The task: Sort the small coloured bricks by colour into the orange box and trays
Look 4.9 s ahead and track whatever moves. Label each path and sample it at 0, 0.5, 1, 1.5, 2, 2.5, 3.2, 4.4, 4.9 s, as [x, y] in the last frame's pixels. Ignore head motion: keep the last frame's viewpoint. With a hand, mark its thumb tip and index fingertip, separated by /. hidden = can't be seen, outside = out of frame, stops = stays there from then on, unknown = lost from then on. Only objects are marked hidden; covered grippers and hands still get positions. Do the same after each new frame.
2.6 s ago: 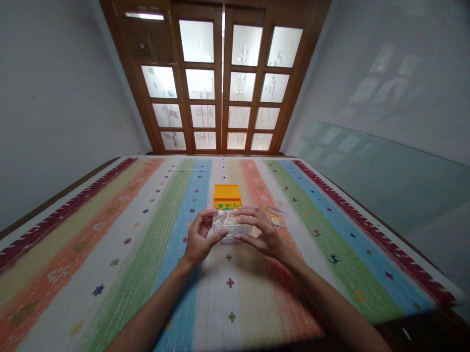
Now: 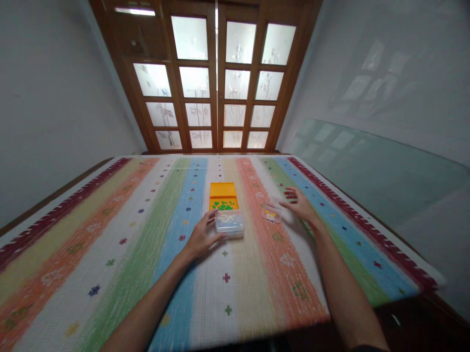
small clear box of yellow bricks: [271, 214] [272, 213] [254, 214] [229, 220] [223, 222] [224, 221] [229, 215] stops
left hand: [225, 235]/[220, 212] [225, 235]/[217, 211] [228, 235]/[215, 206] [226, 231]/[213, 204] [220, 226]/[218, 215] [220, 226]/[218, 216] [221, 227]/[224, 215] [199, 214]/[204, 212] [199, 213]/[202, 212]
right hand: [278, 201]/[282, 191] [276, 202]/[279, 205] [258, 199]/[259, 199] [238, 209]/[234, 210] [230, 231]/[221, 214] [230, 228]/[220, 214] [237, 224]/[234, 213] [235, 200]/[234, 201] [238, 192]/[235, 194]

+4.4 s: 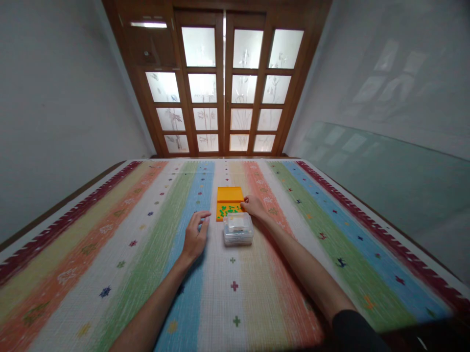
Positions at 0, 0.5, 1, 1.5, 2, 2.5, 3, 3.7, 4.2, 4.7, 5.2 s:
orange hinged box of green bricks: [230, 205] [234, 203] [237, 189] [237, 212] [237, 219] [238, 218] [239, 219] [239, 221] [235, 219] [237, 210] [245, 193]
left hand: [207, 218]/[211, 216] [207, 218]/[210, 217] [212, 219]/[208, 209] [225, 233]/[212, 205] [226, 248]/[210, 217] [227, 248]/[211, 211] [226, 249]/[213, 212] [223, 248]/[212, 212] [223, 242]/[208, 205] [223, 232]/[210, 200] [213, 221]/[211, 204]
right hand: [243, 204]/[241, 205] [245, 196]/[243, 198] [249, 180]/[248, 183] [249, 195]/[250, 198] [254, 196]/[252, 202] [255, 192]/[247, 198] [258, 194]/[249, 198] [261, 198]/[251, 201] [252, 215]/[245, 198] [248, 216]/[250, 188] [249, 196]/[258, 180]

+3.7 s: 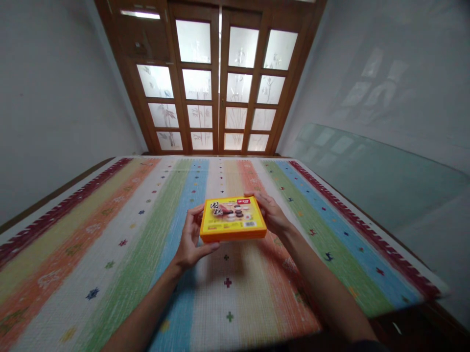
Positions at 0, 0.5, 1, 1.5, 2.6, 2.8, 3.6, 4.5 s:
orange hinged box of green bricks: [233, 218] [230, 215] [232, 208] [239, 191] [231, 205] [232, 205] [238, 207] [238, 207]
left hand: [216, 246]/[206, 210] [217, 240]/[202, 202] [217, 230]/[204, 198] [207, 219]/[205, 202] [221, 238]/[216, 214] [222, 241]/[217, 215] [225, 243]/[221, 218] [224, 241]/[220, 220]
right hand: [255, 195]/[245, 199] [246, 212]/[240, 196] [242, 213]/[244, 186] [243, 194]/[251, 178] [237, 210]/[236, 202] [237, 210]/[235, 203] [243, 245]/[239, 212] [241, 242]/[237, 217]

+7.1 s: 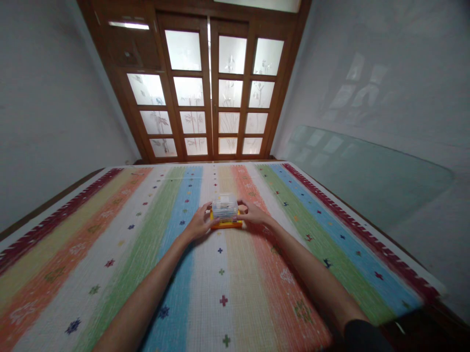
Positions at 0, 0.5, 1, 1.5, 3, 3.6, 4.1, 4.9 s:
large clear plastic box: [225, 211] [225, 212] [236, 208] [259, 202] [265, 201] stops
small clear box of yellow bricks: [225, 199] [225, 200] [236, 198] [260, 193] [267, 192] stops
orange hinged box of green bricks: [226, 220] [226, 220] [235, 217] [257, 211] [263, 210] stops
left hand: [217, 219]/[214, 206] [210, 228]/[208, 221] [208, 243]/[201, 255] [207, 244]/[201, 254] [209, 254]/[209, 231] stops
right hand: [234, 219]/[232, 208] [236, 230]/[230, 203] [245, 226]/[244, 205] [262, 221]/[267, 206] [230, 246]/[230, 228] [229, 247]/[228, 228] unknown

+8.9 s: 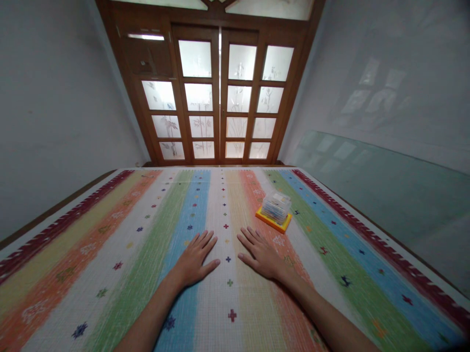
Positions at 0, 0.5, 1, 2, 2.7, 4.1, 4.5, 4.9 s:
small clear box of yellow bricks: [278, 199] [278, 199] [278, 199] [278, 199] [278, 199] [214, 248] [219, 246] [206, 240]
right hand: [239, 256]/[236, 236] [238, 256]/[236, 237] [238, 256]/[237, 236] [239, 256]/[236, 236] [263, 233]/[256, 220] [219, 251]/[214, 245] [222, 230]/[219, 227] [218, 220]/[220, 224]

